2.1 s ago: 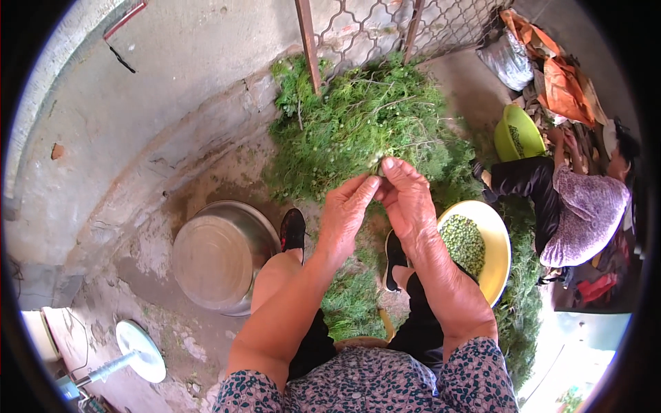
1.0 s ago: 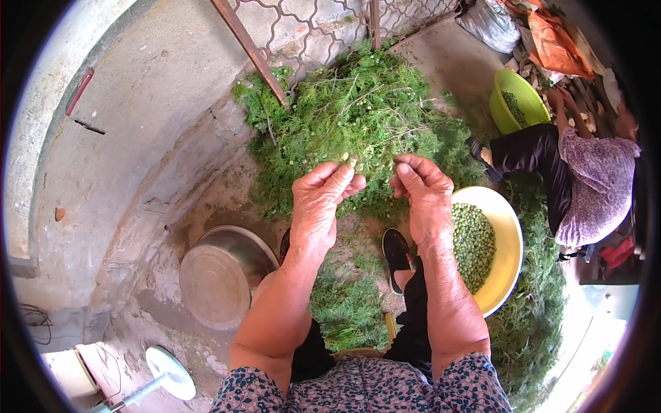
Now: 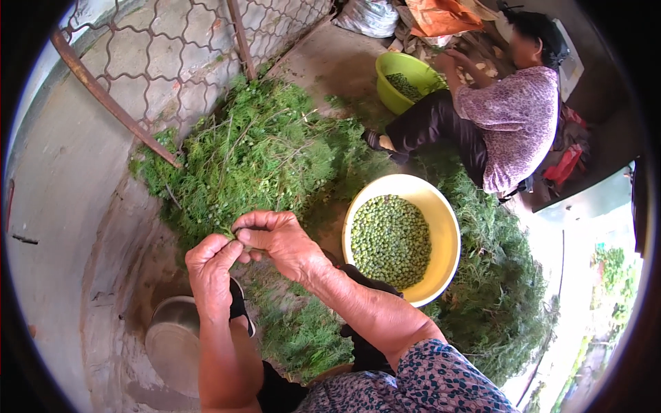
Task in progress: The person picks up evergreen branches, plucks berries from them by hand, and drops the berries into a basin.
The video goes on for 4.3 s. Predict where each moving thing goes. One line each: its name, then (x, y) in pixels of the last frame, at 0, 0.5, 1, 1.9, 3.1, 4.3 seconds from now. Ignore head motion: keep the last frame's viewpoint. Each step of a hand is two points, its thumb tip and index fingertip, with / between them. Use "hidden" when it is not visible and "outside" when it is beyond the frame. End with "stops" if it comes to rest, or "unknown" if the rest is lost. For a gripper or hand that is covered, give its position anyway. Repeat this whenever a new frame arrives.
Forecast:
small evergreen sprig: (229, 234) (223, 221) (263, 240) hidden hidden hidden
left hand: (240, 242)/(239, 252) (225, 226)/(228, 221) (266, 255)/(268, 241) (243, 239)/(239, 225) (191, 315)/(186, 295) (228, 320)/(222, 289)
right hand: (240, 232)/(235, 228) (273, 193)/(262, 196) (305, 170)/(298, 177) (385, 162)/(389, 154) (265, 299)/(258, 286) (303, 248)/(303, 245)

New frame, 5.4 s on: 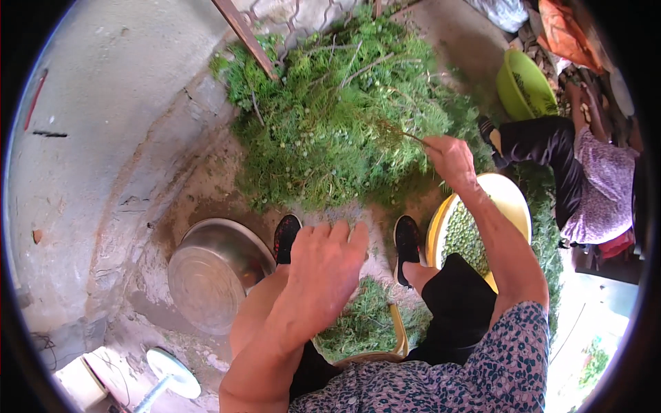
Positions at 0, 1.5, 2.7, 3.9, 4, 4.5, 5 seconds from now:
forked evergreen branch with berries: (384, 129) (330, 179) (346, 188) (342, 183) (344, 186) (336, 192) (346, 183)
left hand: (354, 256)/(357, 234) (345, 187)/(345, 177) (363, 192)/(348, 209) (369, 190)/(358, 200) (369, 189)/(353, 201) (356, 186)/(359, 187) (350, 178)/(356, 179)
right hand: (427, 149)/(426, 141) (372, 177)/(370, 159) (365, 188)/(368, 171) (382, 177)/(386, 161) (381, 178)/(386, 163) (451, 137)/(447, 136) (386, 178)/(378, 164)

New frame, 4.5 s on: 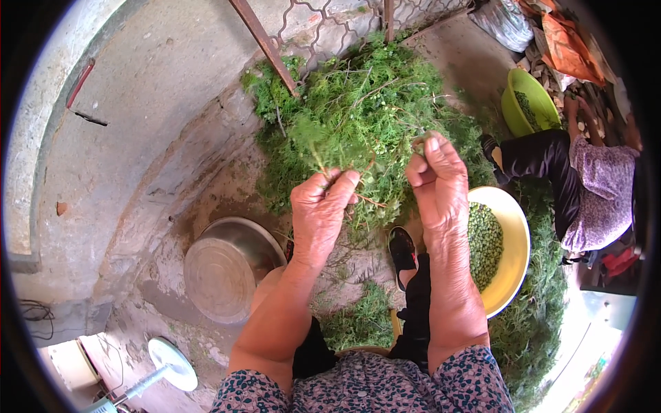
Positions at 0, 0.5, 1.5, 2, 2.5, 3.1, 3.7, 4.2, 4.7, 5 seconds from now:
forked evergreen branch with berries: (339, 181) (346, 173) (351, 182) (347, 178) (357, 184) (417, 229) (461, 311) (465, 331) (439, 335) (414, 330)
left hand: (354, 176)/(356, 178) (348, 169)/(353, 171) (374, 184)/(375, 183) (359, 174)/(360, 175) (371, 181)/(372, 179) (419, 223)/(424, 217) (466, 307)/(469, 295) (479, 333)/(479, 330) (444, 334)/(444, 333) (426, 330)/(423, 328)
right hand: (426, 141)/(424, 141) (376, 170)/(371, 162) (398, 154)/(398, 151) (410, 152)/(405, 145) (407, 159)/(404, 161) (529, 258)/(533, 244) (494, 319)/(492, 305) (520, 308)/(514, 306) (472, 340)/(465, 334) (462, 332)/(458, 322)

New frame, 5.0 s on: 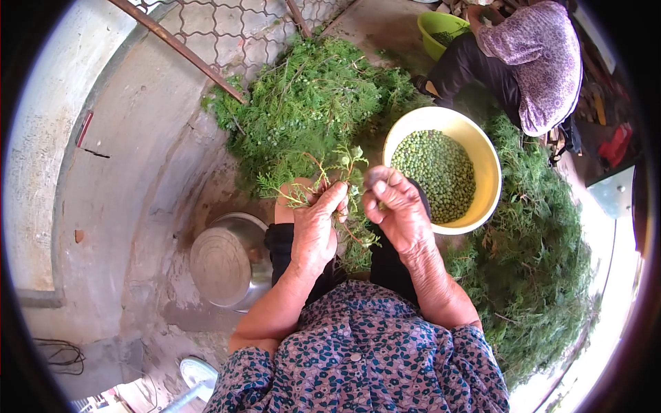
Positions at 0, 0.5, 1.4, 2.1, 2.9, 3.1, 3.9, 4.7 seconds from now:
forked evergreen branch with berries: (328, 188) (338, 186) (344, 187) (346, 192) (338, 198) (334, 194) (324, 190) (326, 190)
left hand: (340, 185)/(337, 185) (351, 188)/(347, 183) (370, 188)/(362, 181) (372, 202)/(367, 195) (362, 208)/(355, 190) (356, 211)/(345, 180) (323, 197)/(326, 183) (347, 215)/(349, 194)
right hand: (379, 180)/(373, 174) (447, 166)/(447, 157) (441, 155)/(442, 148) (390, 197)/(381, 168) (421, 172)/(417, 167) (452, 169)/(458, 154) (359, 200)/(352, 193) (354, 215)/(355, 202)

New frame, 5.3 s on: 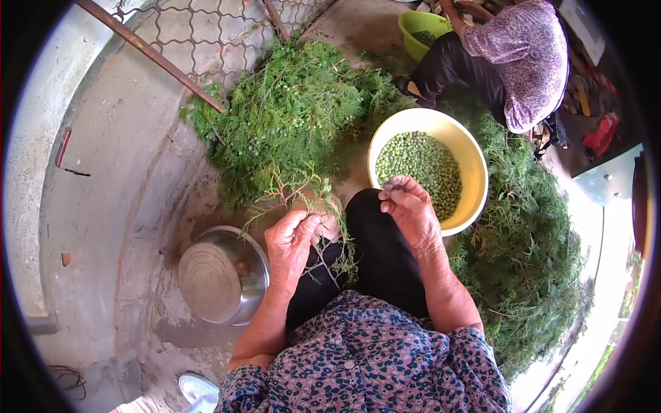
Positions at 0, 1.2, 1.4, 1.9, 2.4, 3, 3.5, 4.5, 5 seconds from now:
forked evergreen branch with berries: (308, 212) (318, 216) (327, 218) (321, 211) (315, 217) (322, 223) (323, 221) (322, 224) (334, 220)
left hand: (318, 219)/(319, 217) (324, 211)/(322, 200) (336, 217)/(332, 210) (313, 203)/(313, 203) (309, 197)/(311, 198) (325, 203)/(326, 204) (320, 203)/(325, 204) (322, 207)/(317, 193) (337, 212)/(328, 192)
right hand: (394, 185)/(389, 183) (343, 198)/(337, 184) (349, 194)/(345, 189) (339, 141)/(336, 135) (328, 184)/(326, 174) (326, 196)/(325, 187) (346, 175)/(337, 177) (388, 186)/(383, 180) (337, 205)/(338, 212)

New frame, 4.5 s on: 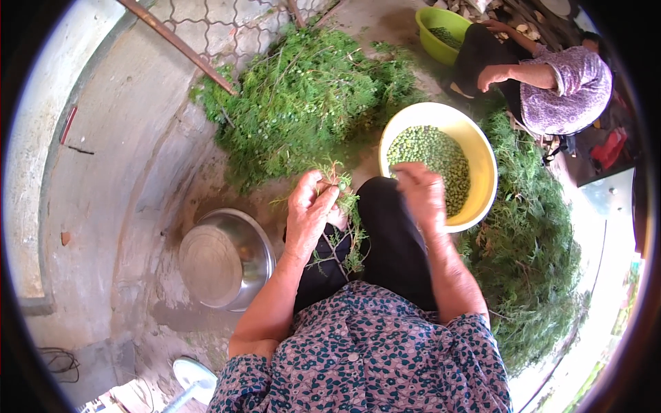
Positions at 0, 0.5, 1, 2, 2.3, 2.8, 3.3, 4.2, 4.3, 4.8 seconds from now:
forked evergreen branch with berries: (336, 206) (348, 204) (333, 206) (334, 203) (321, 199) (310, 204) (301, 200) (319, 145) (310, 156) (291, 145)
left hand: (336, 189)/(332, 175) (351, 196)/(344, 174) (328, 178)/(321, 166) (298, 166)/(263, 144) (341, 190)/(327, 179) (345, 195)/(341, 189) (326, 175)/(332, 175) (290, 163)/(271, 141) (287, 164)/(285, 151) (297, 163)/(294, 146)
right hand: (403, 174)/(399, 167) (353, 188)/(352, 195) (439, 169)/(443, 156) (331, 204)/(328, 197) (327, 216)/(324, 213) (370, 202)/(369, 188) (425, 165)/(426, 152) (345, 218)/(340, 210) (342, 218)/(336, 211) (340, 219)/(350, 196)

